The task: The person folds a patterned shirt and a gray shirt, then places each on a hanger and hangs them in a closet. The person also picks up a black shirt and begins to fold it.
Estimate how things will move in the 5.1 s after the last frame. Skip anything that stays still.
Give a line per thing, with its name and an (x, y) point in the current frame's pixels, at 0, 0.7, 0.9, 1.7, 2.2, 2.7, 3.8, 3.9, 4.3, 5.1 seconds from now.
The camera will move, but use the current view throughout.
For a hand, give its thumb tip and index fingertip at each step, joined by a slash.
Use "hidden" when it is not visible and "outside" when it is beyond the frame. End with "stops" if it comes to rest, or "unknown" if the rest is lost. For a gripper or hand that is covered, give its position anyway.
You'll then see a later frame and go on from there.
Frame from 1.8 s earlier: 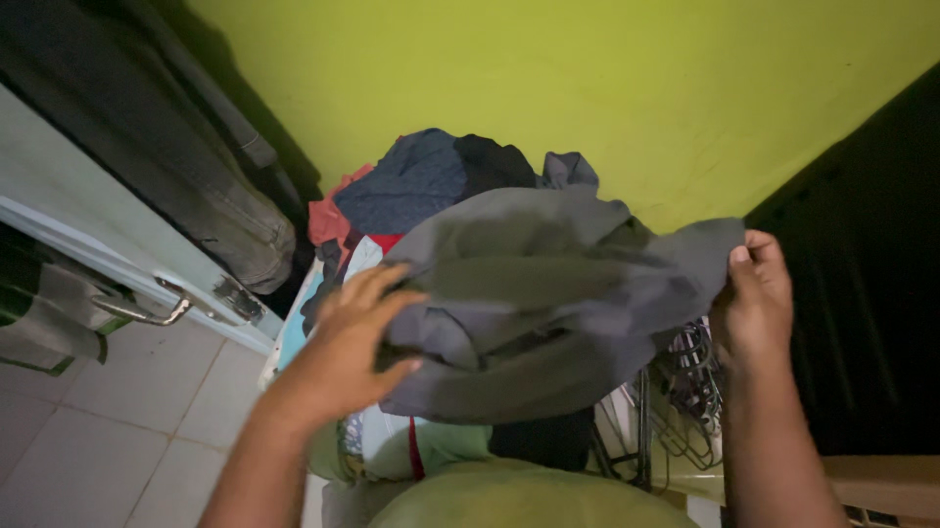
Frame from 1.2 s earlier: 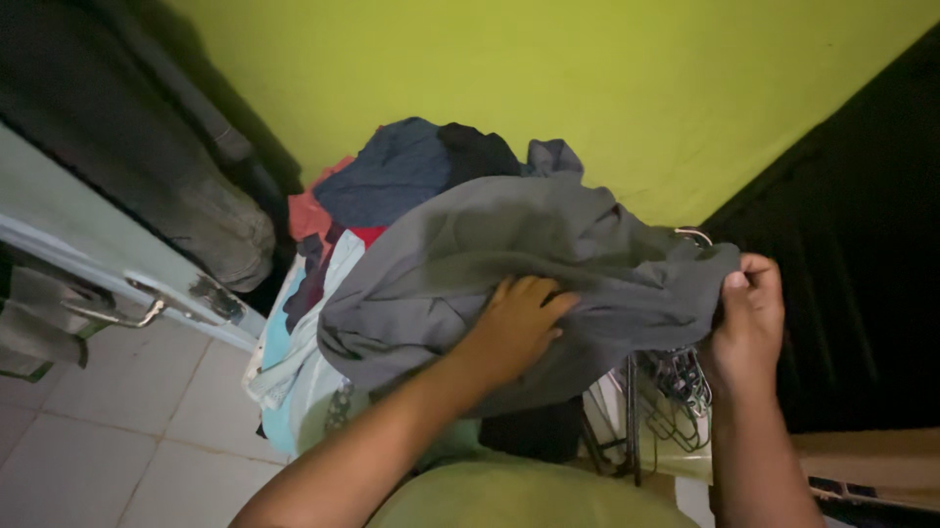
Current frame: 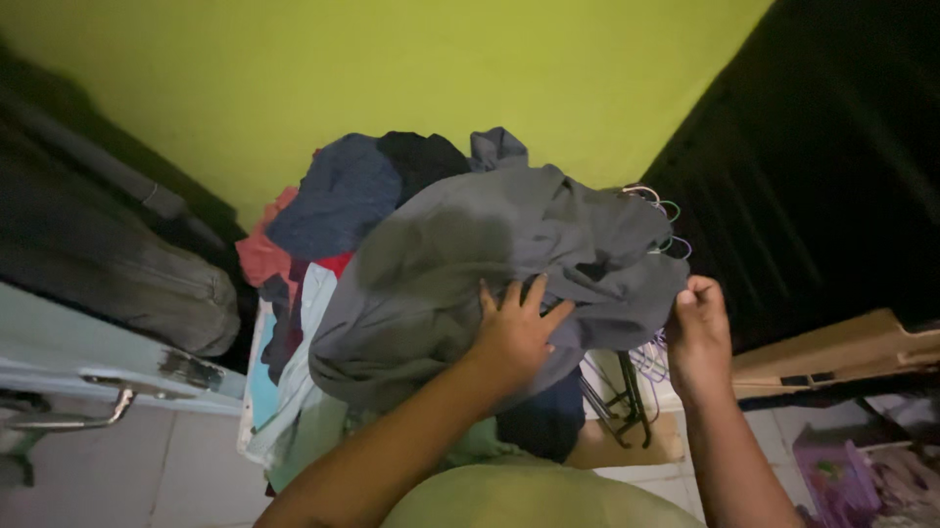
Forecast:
gray shirt: (492, 271) (515, 332) (535, 342) (471, 274) (451, 280) (453, 280) (438, 281) (436, 283) (429, 308) (404, 330)
left hand: (551, 349)/(572, 302) (492, 410)/(504, 384) (513, 336)/(520, 312) (326, 110)/(327, 93) (310, 286)/(272, 221) (324, 178)/(306, 141) (333, 359)/(327, 326) (328, 359)/(323, 336) (242, 302)/(236, 293) (58, 399)/(46, 352)

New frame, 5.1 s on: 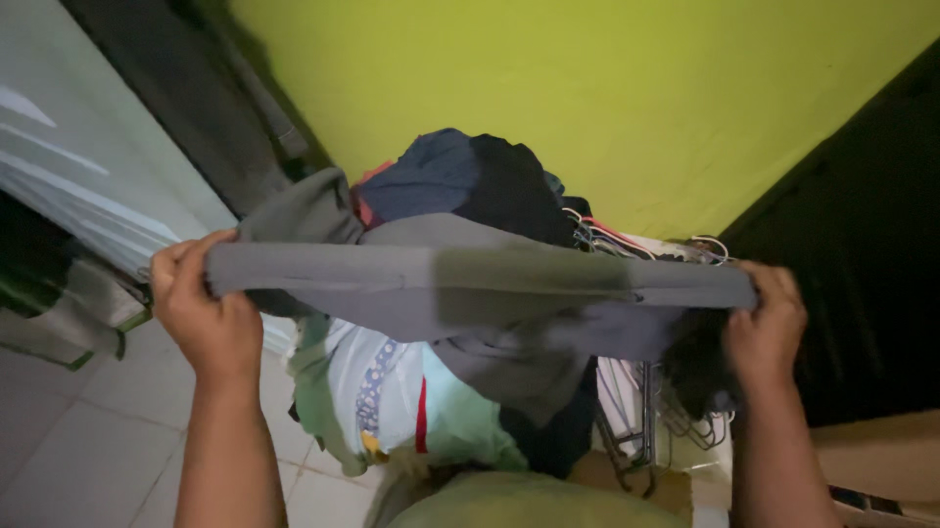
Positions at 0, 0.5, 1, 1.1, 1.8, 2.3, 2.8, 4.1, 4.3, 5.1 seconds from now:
gray shirt: (492, 301) (418, 357) outside outside (461, 408) (494, 314) (495, 307) (471, 326) stops
left hand: (224, 275)/(230, 236) (28, 368)/outside outside outside (78, 205)/(69, 173) (365, 154)/(334, 122) (320, 290)/(298, 283) (280, 307)/(283, 300) (283, 338)/(275, 330) (262, 370)/(275, 360)
right hand: (753, 309)/(741, 268) (825, 380)/(826, 369) outside outside (881, 401)/(881, 371) (681, 228)/(704, 196) (671, 361)/(676, 369) (713, 387)/(724, 391) (683, 405)/(688, 416) (678, 461)/(673, 461)

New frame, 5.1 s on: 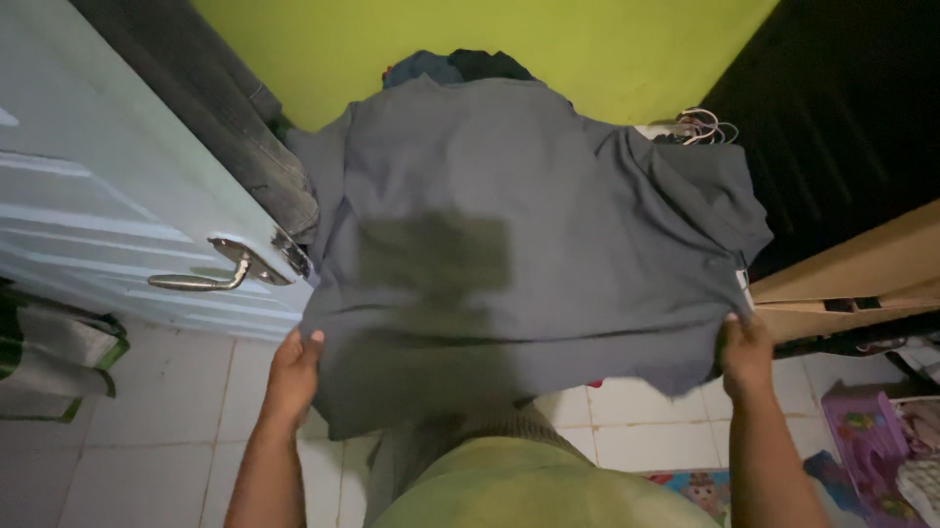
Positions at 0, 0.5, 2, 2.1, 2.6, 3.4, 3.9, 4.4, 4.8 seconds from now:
gray shirt: (514, 249) (517, 232) (527, 218) (526, 212) (522, 204) (528, 197) (539, 203) stops
left hand: (320, 337)/(326, 326) (367, 322)/(351, 301) (505, 218)/(509, 172) (467, 212)/(465, 168) (459, 179)/(447, 152) (438, 135)/(403, 99) (530, 186)/(525, 152) stops
right hand: (727, 316)/(720, 317) (684, 292)/(710, 273) (528, 185)/(532, 150) (526, 185)/(530, 149) (527, 185)/(531, 148) (524, 183)/(529, 147) (523, 188)/(526, 154) (525, 170)/(529, 124) (557, 169)/(571, 129)

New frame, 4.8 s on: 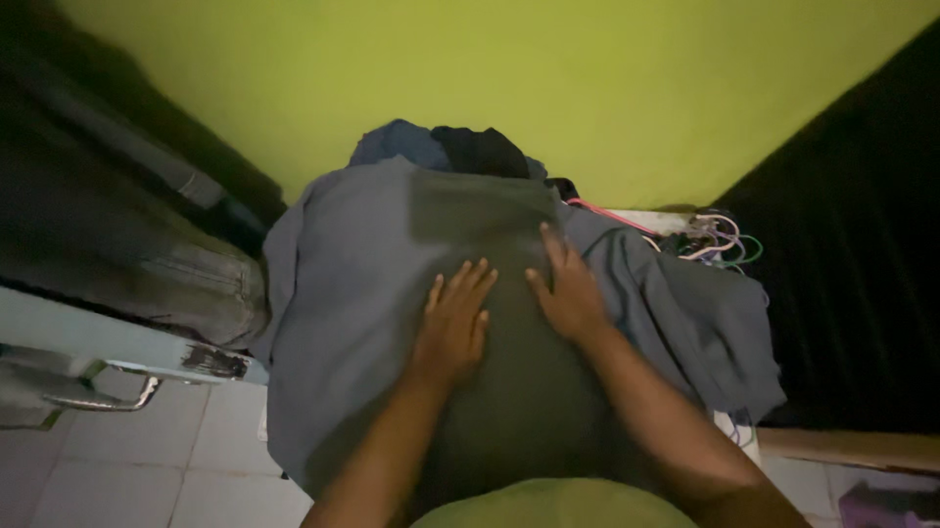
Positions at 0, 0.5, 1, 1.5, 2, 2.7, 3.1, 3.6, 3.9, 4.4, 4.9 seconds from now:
gray shirt: (499, 323) (490, 336) (461, 325) (460, 326) (450, 331) (444, 321) (447, 328) (471, 328) (477, 333) (469, 328) (463, 322)
left hand: (482, 315)/(491, 272) (480, 309)/(485, 268) (476, 305)/(483, 263) (473, 307)/(482, 264) (476, 307)/(482, 262) (475, 307)/(482, 263) (475, 307)/(483, 264) (474, 301)/(483, 259) (471, 305)/(481, 263) (464, 304)/(474, 262) (462, 305)/(474, 263)
right hand: (532, 276)/(553, 232) (477, 374)/(486, 315) (603, 423)/(619, 397) (556, 502)/(594, 470) (575, 377)/(634, 352) (437, 484)/(436, 450) (529, 446)/(552, 401) (710, 373)/(740, 352) (756, 381)/(765, 370) (706, 369)/(710, 357) (648, 384)/(645, 369)

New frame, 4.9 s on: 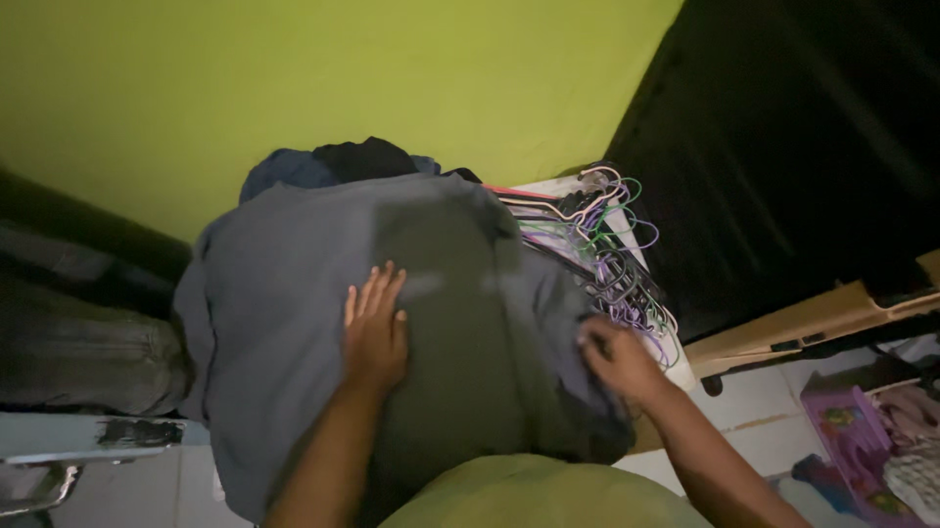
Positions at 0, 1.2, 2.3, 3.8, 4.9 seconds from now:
gray shirt: (404, 330) (409, 339) (412, 345) (410, 365) (417, 374)
black plastic hanger: hidden (632, 305) (478, 164) (424, 231) (450, 232)
left hand: (399, 315)/(401, 271) (400, 316)/(401, 273) (287, 214)/(282, 213) (312, 286)/(313, 265) (395, 257)/(393, 233)
right hand: (592, 342)/(586, 330) (657, 223)/(668, 221) (543, 172)/(539, 157) (480, 214)/(464, 212) (549, 234)/(544, 217)

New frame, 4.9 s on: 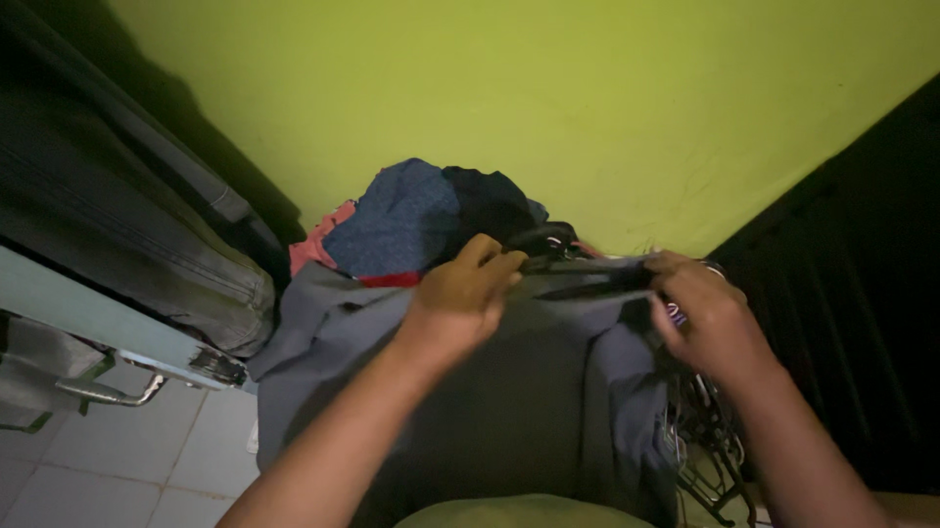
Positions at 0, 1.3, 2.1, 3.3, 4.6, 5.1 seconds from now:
gray shirt: (485, 389) (489, 381) (485, 394) (452, 435) outside outside
black plastic hanger: (566, 268) (604, 235) (556, 253) (522, 284) outside hidden
left hand: (515, 276)/(521, 253) (398, 260)/(399, 249) (385, 261)/(396, 250) (322, 327)/(324, 324) outside outside
right hand: (654, 301)/(656, 283) (666, 267)/(666, 246) (640, 288)/(640, 267) (632, 339)/(641, 308) outside unknown

